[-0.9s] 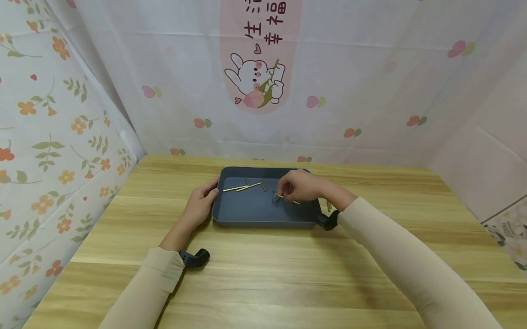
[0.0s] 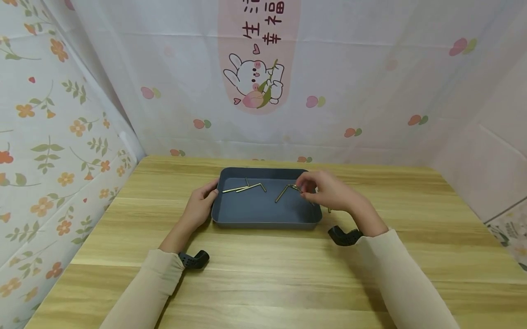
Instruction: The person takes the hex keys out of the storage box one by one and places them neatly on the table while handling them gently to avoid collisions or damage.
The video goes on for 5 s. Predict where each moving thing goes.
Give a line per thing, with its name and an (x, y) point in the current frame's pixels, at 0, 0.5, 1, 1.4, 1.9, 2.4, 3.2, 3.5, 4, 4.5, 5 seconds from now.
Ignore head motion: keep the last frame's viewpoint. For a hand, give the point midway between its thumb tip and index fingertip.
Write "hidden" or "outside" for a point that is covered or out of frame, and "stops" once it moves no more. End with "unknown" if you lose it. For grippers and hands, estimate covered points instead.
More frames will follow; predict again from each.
brass L-shaped hex key: (300, 190) (307, 183) (312, 187) (319, 182) (328, 176) (332, 179) (335, 189) (334, 190) (333, 193) stops
right hand: (302, 194) (306, 188) (309, 184) (318, 179) (329, 172) (332, 176) (334, 184) stops

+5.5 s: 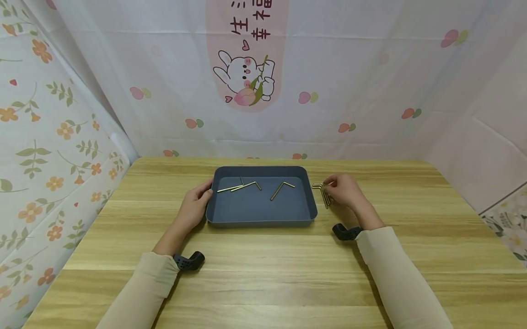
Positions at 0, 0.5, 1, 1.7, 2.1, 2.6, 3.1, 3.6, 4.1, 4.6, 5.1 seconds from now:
right hand: (326, 186) (326, 187) (326, 186) (325, 183) (320, 178) (310, 177) (295, 181) (286, 186) stops

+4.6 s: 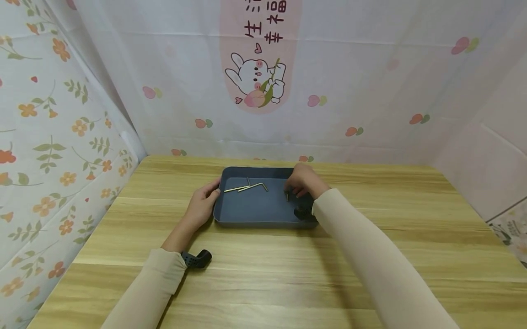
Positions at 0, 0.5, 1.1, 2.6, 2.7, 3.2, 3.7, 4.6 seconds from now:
brass L-shaped hex key: (287, 194) (291, 196) (290, 193) (298, 187) (298, 187) (307, 185) (313, 182) (325, 179)
right hand: (290, 187) (293, 186) (292, 186) (299, 186) (300, 186) (308, 184) (314, 179) (326, 175)

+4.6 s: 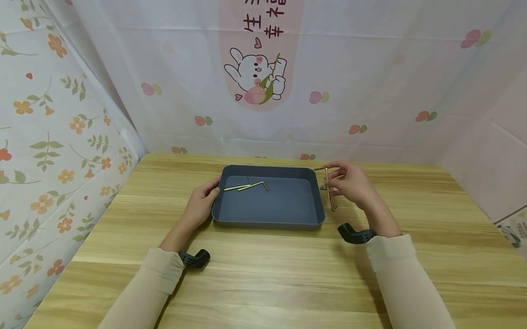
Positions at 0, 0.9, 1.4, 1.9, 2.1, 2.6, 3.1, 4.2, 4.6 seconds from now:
brass L-shaped hex key: (327, 178) (338, 182) (341, 186) (341, 188) (341, 188) (338, 191) stops
right hand: (328, 174) (339, 179) (342, 183) (343, 184) (343, 185) (341, 187) stops

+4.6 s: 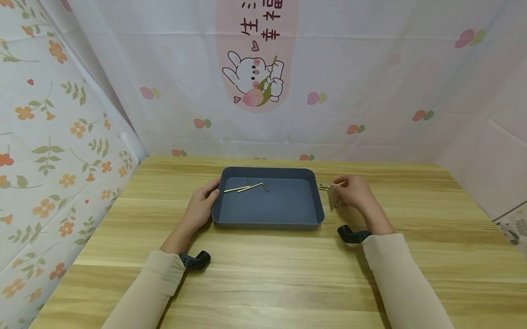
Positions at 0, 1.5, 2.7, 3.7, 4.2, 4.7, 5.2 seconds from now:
brass L-shaped hex key: (254, 186) hidden (254, 187) (261, 193) (264, 192) (264, 191) (262, 188)
right hand: (337, 185) (275, 182) (262, 186) stops

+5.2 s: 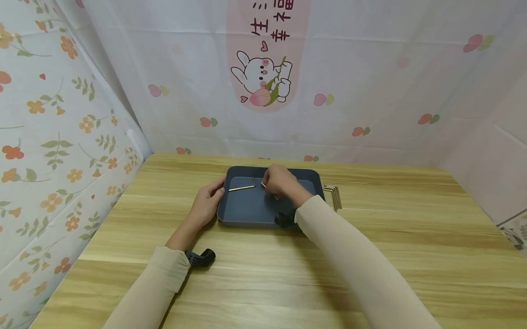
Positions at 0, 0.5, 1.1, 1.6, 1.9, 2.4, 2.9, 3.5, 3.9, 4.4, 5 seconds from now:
brass L-shaped hex key: (267, 188) (281, 188) (303, 185) (320, 178) (325, 176) (332, 174) (340, 179) (344, 186) (343, 189) stops
right hand: (268, 189) (282, 187) (304, 184) (321, 175) (326, 172) (333, 172) (341, 175) (346, 184) stops

